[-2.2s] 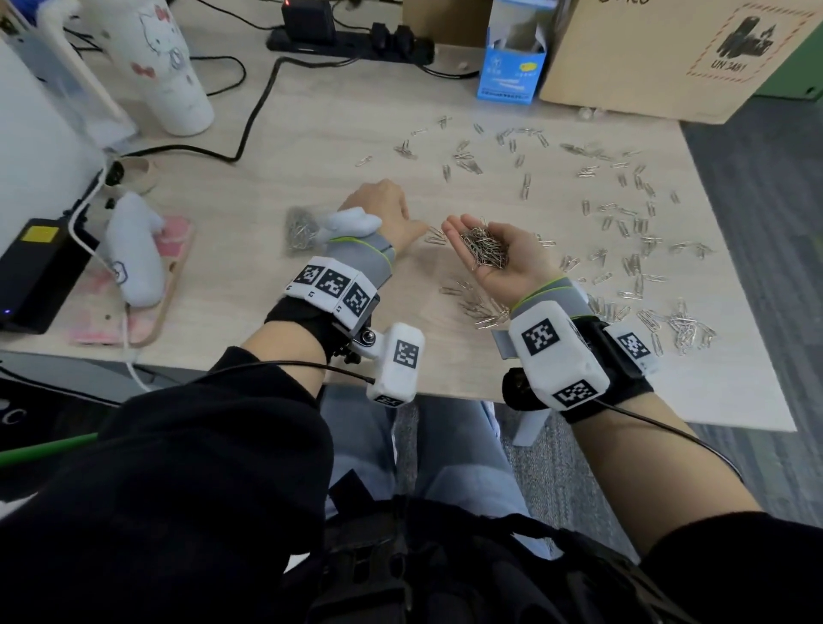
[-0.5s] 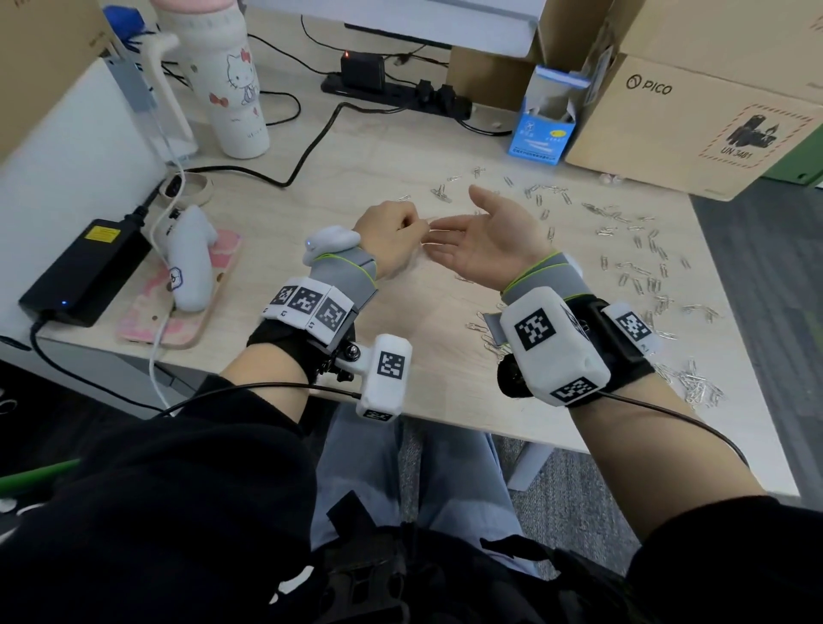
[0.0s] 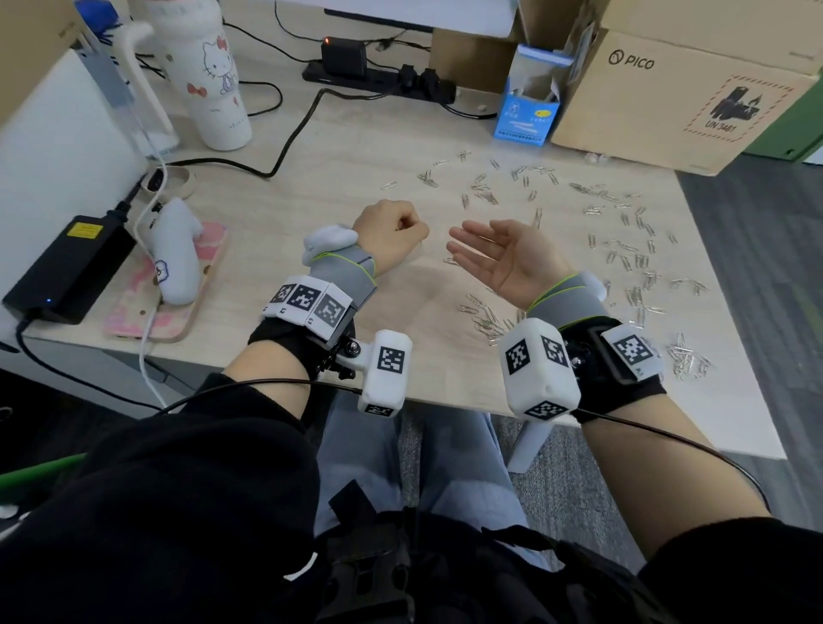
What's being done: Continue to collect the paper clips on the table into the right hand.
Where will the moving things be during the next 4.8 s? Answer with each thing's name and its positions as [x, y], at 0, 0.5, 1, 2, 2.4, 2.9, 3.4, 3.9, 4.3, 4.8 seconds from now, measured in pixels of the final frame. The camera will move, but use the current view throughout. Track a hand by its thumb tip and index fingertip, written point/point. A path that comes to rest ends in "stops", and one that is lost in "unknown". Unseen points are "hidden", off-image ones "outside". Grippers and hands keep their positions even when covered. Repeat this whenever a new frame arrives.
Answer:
bunch of silver paper clips: [486, 318] [486, 318] [486, 318] [607, 337] [609, 331] [627, 326] [614, 321] [703, 321] [730, 345] [716, 359]
left hand: [424, 230]/[420, 238] [503, 281]/[494, 277] [506, 335]/[498, 313] [553, 339]/[552, 317] [581, 362]/[595, 290] [604, 343]/[603, 309] [596, 321]/[592, 306] [656, 322]/[668, 312] [673, 314]/[658, 297] [609, 335]/[599, 323]
right hand: [487, 227]/[464, 228] [591, 291]/[581, 285] [603, 343]/[647, 336] [613, 355]/[621, 338] [631, 318]/[627, 306] [631, 316]/[627, 298] [645, 305]/[635, 294] [658, 299]/[660, 286] [691, 317]/[680, 307] [672, 325]/[666, 315]

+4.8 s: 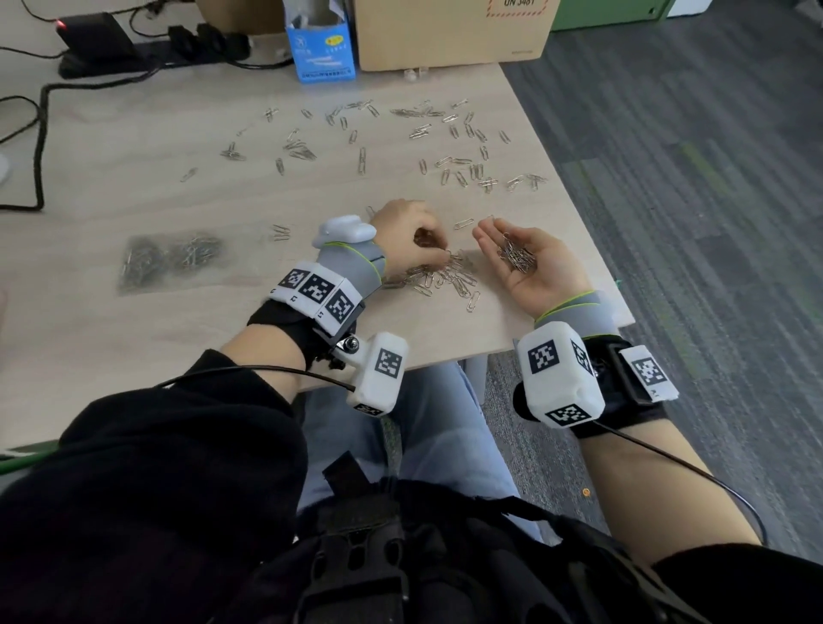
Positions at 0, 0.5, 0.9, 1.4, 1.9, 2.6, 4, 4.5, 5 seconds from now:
bunch of silver paper clips: [517, 256] [515, 260] [511, 259] [498, 246] [508, 250] [512, 261] [470, 249] [436, 241] [451, 232]
left hand: [450, 261]/[443, 252] [442, 278]/[439, 252] [437, 254]/[435, 241] [487, 234]/[486, 225] [510, 230]/[518, 217] [456, 281]/[449, 271] [399, 240]/[393, 228] [446, 229]/[447, 216] [399, 255]/[377, 213]
right hand: [503, 230]/[493, 222] [506, 238]/[494, 227] [500, 234]/[488, 225] [497, 223]/[482, 221] [493, 219]/[492, 210] [511, 237]/[496, 226] [464, 229]/[445, 219] [428, 210]/[412, 197] [449, 213]/[431, 202]

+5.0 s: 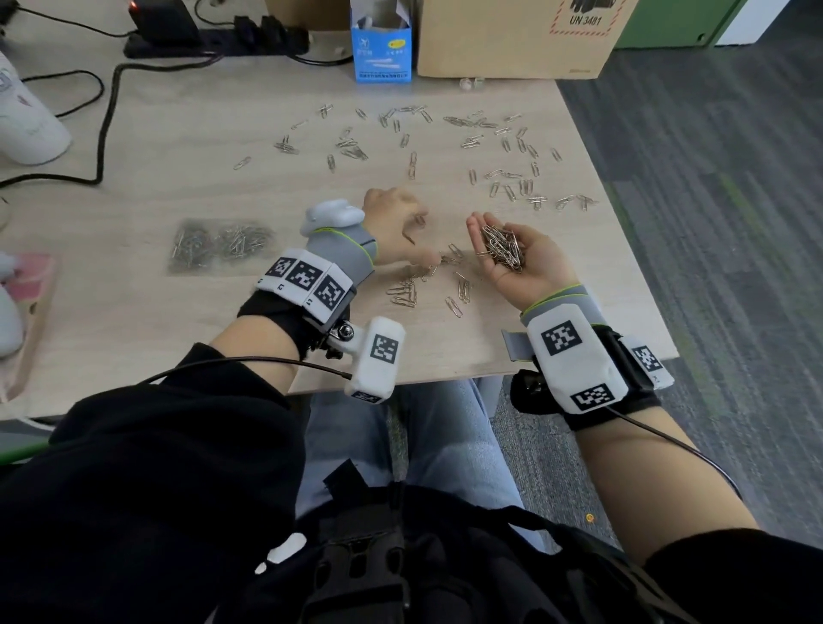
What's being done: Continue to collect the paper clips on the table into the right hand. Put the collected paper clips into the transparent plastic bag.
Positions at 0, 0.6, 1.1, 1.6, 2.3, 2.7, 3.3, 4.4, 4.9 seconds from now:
transparent plastic bag: [221, 244] [221, 244] [221, 244] [221, 244] [221, 244] hidden hidden [240, 216] [192, 183]
bunch of silver paper clips: [503, 246] [516, 265] [515, 269] [464, 255] [373, 236] [344, 233] [301, 217] hidden hidden
left hand: [446, 263]/[425, 219] [441, 279]/[442, 263] [438, 263]/[438, 252] [460, 245]/[464, 234] [314, 234]/[290, 234] [285, 217]/[285, 219] [274, 204]/[284, 207] [220, 161]/[221, 163] [150, 116]/[144, 119]
right hand: [500, 226]/[485, 214] [514, 243]/[496, 231] [514, 246]/[495, 235] [452, 231]/[443, 221] [365, 217]/[341, 206] [335, 217]/[310, 206] [303, 184]/[261, 211] [301, 168]/[281, 170] [218, 201]/[191, 207]

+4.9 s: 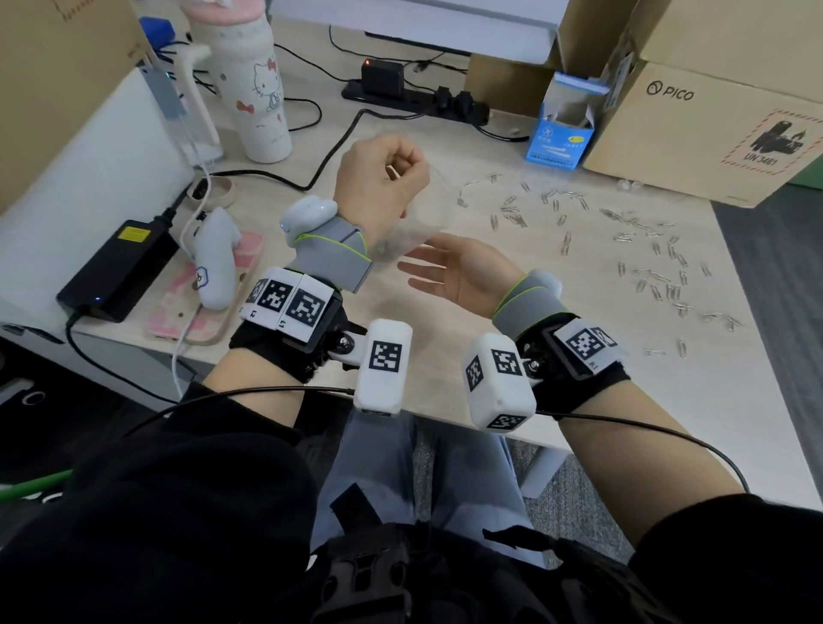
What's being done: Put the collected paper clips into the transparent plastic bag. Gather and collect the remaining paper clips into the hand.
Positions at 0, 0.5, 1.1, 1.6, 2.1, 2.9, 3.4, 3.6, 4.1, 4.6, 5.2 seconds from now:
transparent plastic bag: [414, 219] [459, 270] [416, 277] [385, 283] stops
bunch of silver paper clips: hidden hidden [564, 209] [564, 209] [584, 214] [596, 246] [582, 256] [588, 260] [580, 291] [600, 302] [601, 307]
left hand: [424, 168]/[425, 170] [473, 241]/[476, 241] [469, 223]/[451, 187] [525, 219]/[496, 187] [560, 199]/[543, 165] [590, 227]/[598, 225] [578, 230]/[578, 215] [582, 249]/[583, 234] [542, 243]/[533, 212] [589, 282]/[584, 255] [588, 279]/[596, 260]
right hand: [424, 237]/[406, 237] [493, 255]/[476, 251] [641, 237]/[637, 225] [625, 247]/[648, 239] [625, 220]/[655, 213] [616, 228]/[601, 231] [595, 241]/[589, 217] [597, 264]/[586, 240] [670, 270]/[685, 252] [636, 300]/[643, 273] [684, 309]/[701, 307]

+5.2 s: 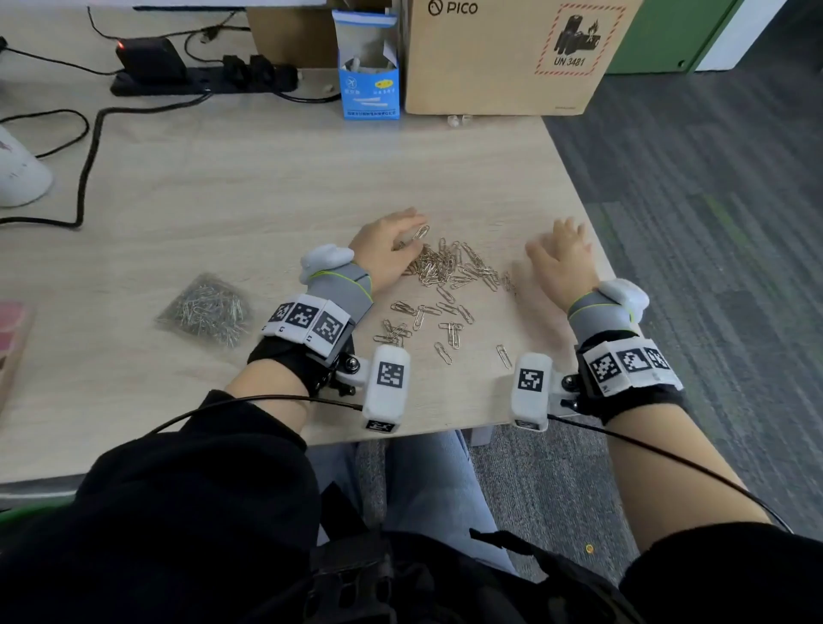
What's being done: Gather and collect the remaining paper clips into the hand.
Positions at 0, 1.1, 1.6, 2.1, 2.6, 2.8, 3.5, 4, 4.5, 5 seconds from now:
bunch of silver paper clips: [444, 265] [428, 305] [426, 307] [433, 307] [429, 306] [432, 304] [452, 300] [440, 288] [498, 278] [529, 292]
left hand: [420, 241]/[426, 216] [389, 298]/[351, 260] [400, 335]/[386, 272] [412, 349]/[396, 314] [424, 343]/[414, 276] [430, 356]/[426, 281] [460, 319]/[456, 285] [455, 284]/[444, 270] [515, 291]/[517, 276] [477, 253]/[496, 244]
right hand: [522, 242]/[544, 233] [452, 341]/[503, 287] [437, 330]/[481, 274] [454, 348]/[471, 346] [433, 359]/[456, 341] [435, 336]/[454, 333] [496, 273]/[481, 261] [509, 265]/[485, 262] [498, 259]/[491, 255] [530, 265]/[512, 257]

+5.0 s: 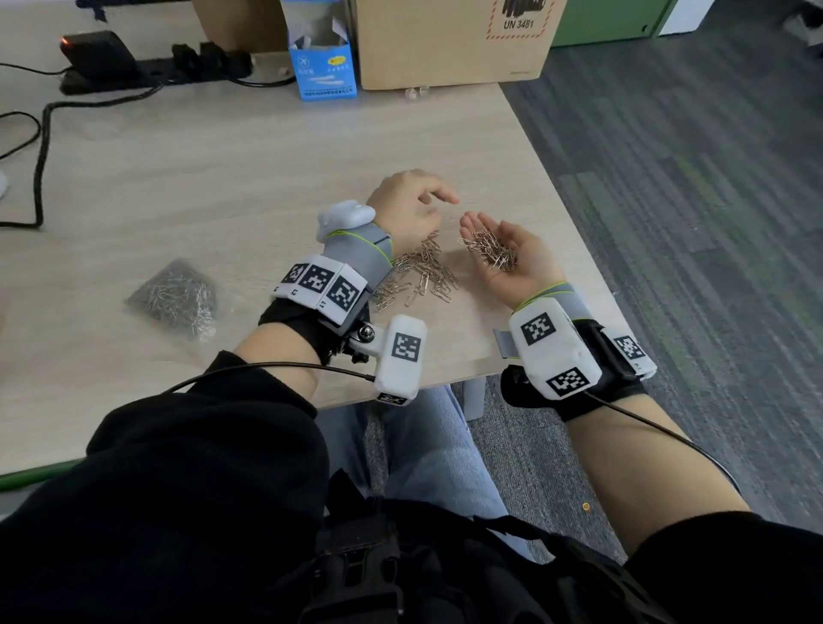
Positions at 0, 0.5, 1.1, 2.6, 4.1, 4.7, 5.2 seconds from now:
transparent plastic bag: [176, 299] [176, 299] [176, 299] [176, 299] hidden [262, 288] [265, 283]
bunch of silver paper clips: [492, 250] [487, 254] [460, 261] [415, 251] [320, 273] [287, 259] hidden
left hand: [438, 216]/[457, 206] [439, 285]/[422, 270] [396, 282]/[394, 266] [377, 225]/[382, 218] [301, 257]/[281, 260] [268, 240]/[258, 240] [262, 233]/[251, 236]
right hand: [492, 224]/[473, 216] [485, 240]/[463, 225] [458, 246]/[434, 233] [411, 230]/[392, 218] [312, 253]/[290, 259] [287, 199]/[263, 255] [289, 196]/[265, 225]

